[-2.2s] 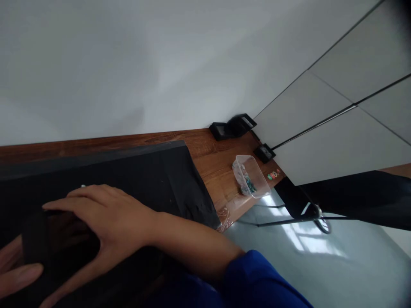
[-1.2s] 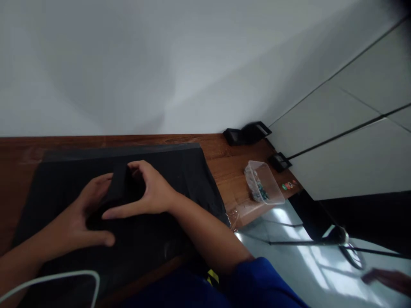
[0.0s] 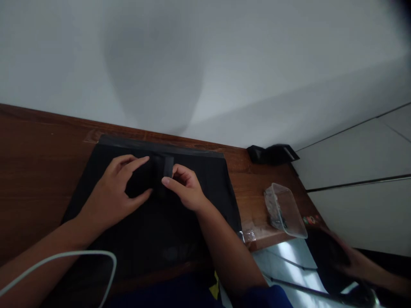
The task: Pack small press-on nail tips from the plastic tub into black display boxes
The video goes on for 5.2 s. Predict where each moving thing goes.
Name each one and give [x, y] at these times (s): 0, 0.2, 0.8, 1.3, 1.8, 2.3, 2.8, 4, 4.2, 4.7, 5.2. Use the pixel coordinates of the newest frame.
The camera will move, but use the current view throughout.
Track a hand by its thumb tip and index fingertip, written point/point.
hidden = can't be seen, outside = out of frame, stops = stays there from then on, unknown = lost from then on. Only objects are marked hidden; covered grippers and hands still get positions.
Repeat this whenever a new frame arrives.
black hinged display box: [161, 175] [162, 174] [154, 178] [153, 178] [153, 183] [147, 177] [147, 179] [156, 179] [152, 178] stops
left hand: [149, 184]/[146, 157] [150, 188]/[152, 179] [150, 194]/[150, 200] [152, 190]/[152, 199] [152, 192]/[152, 199] [143, 186]/[137, 197] [144, 184]/[137, 195] [150, 196]/[148, 197] [150, 196]/[147, 199] [151, 193]/[146, 197] [151, 192]/[145, 194]
right hand: [155, 181]/[170, 183] [153, 183]/[169, 185] [151, 198]/[158, 185] [152, 199]/[158, 170] [153, 202]/[162, 184] [177, 181]/[185, 169] [143, 202]/[160, 202] [157, 199]/[164, 196] [156, 198]/[160, 194] [153, 196]/[157, 190] [155, 194]/[156, 180]

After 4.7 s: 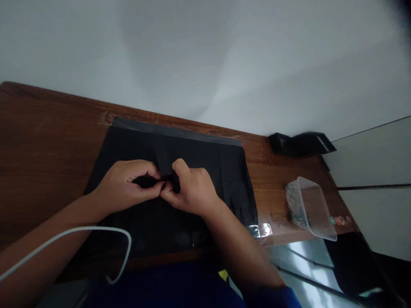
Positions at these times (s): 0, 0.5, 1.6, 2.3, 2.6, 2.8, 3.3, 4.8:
black hinged display box: [165, 163] [164, 160] [172, 215] [171, 231] [137, 218] [159, 225] [168, 209] [180, 173]
left hand: [164, 179]/[159, 182] [164, 178]/[158, 179] [160, 187]/[166, 190] [164, 194]/[172, 194] unknown
right hand: [166, 182]/[170, 176] [169, 180]/[169, 166] [171, 203]/[170, 192] [146, 230]/[169, 200] [145, 207]/[187, 194] [153, 200]/[178, 179] [166, 184]/[167, 184] [195, 153]/[196, 154]

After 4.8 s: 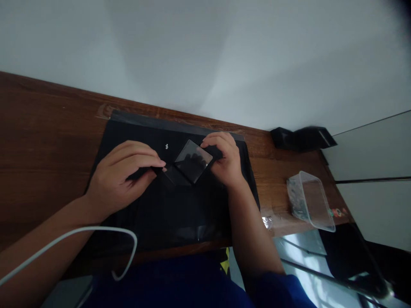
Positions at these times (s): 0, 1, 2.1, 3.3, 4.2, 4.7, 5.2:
black hinged display box: [184, 169] [187, 174] [183, 182] [181, 186] [178, 186] [178, 186] [179, 179]
left hand: [156, 164]/[166, 168] [153, 179]/[177, 183] [169, 189]/[179, 178] [162, 220]/[174, 188] [162, 224]/[172, 187] [166, 223]/[172, 186] [174, 213]/[172, 179]
right hand: [199, 147]/[200, 149] [214, 153]/[190, 143] [209, 145]/[196, 146] [206, 149]/[192, 147] stops

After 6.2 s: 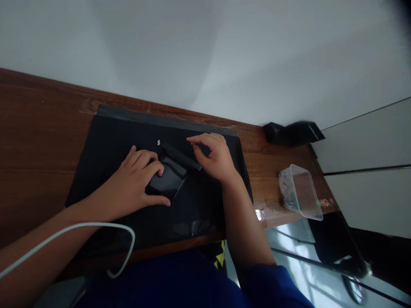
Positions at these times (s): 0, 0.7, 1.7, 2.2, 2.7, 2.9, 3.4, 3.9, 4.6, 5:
left hand: [170, 202]/[159, 176] [171, 202]/[165, 166] [171, 200]/[170, 156] [171, 198]/[171, 155] [170, 198]/[169, 158] [170, 198]/[168, 158] [171, 192]/[169, 158] [169, 191]/[169, 157] [169, 188]/[167, 157] [168, 187]/[165, 156]
right hand: [196, 145]/[185, 142] [202, 145]/[185, 144] [194, 161]/[187, 165] [193, 143]/[180, 153] [184, 160]/[184, 146] [181, 174]/[182, 147] [186, 153]/[188, 143] [184, 156]/[188, 139] [272, 174]/[270, 164] [279, 174]/[272, 165]

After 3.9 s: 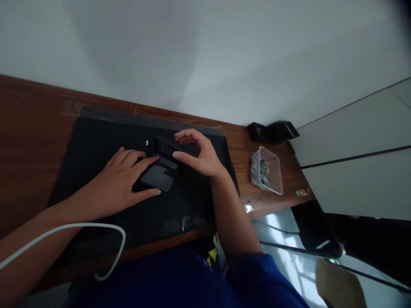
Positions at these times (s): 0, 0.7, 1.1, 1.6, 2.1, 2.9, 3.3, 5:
small pink press-on nail tip: hidden hidden hidden [265, 163] [275, 163] [167, 176] [162, 182] [152, 166]
left hand: [158, 190]/[157, 157] [158, 187]/[155, 157] [157, 186]/[154, 157] [155, 184]/[153, 156] [155, 185]/[153, 156] [160, 180]/[162, 162] [160, 184]/[166, 178] [154, 169]/[152, 163]
right hand: [171, 153]/[175, 138] [256, 169]/[255, 160] [262, 169]/[256, 161] [262, 163]/[269, 159] [274, 160]/[282, 156] [169, 175]/[178, 167] [162, 181]/[171, 171] unknown

